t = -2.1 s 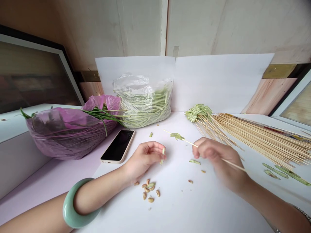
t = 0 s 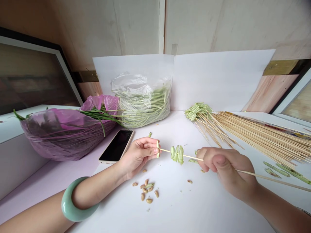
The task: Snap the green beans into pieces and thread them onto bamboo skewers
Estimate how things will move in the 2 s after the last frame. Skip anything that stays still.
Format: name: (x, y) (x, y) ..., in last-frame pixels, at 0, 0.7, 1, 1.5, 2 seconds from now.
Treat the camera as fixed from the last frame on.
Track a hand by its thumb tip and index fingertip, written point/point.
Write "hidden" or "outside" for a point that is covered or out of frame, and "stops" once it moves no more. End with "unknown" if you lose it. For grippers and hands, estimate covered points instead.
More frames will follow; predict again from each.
bamboo skewer with green bean pieces: (219, 165) (221, 156) (218, 156) (218, 162) (207, 166)
right hand: (217, 155)/(220, 175) (216, 141)/(217, 166) (211, 140)/(212, 164) (211, 149)/(210, 172) (201, 156)/(196, 175)

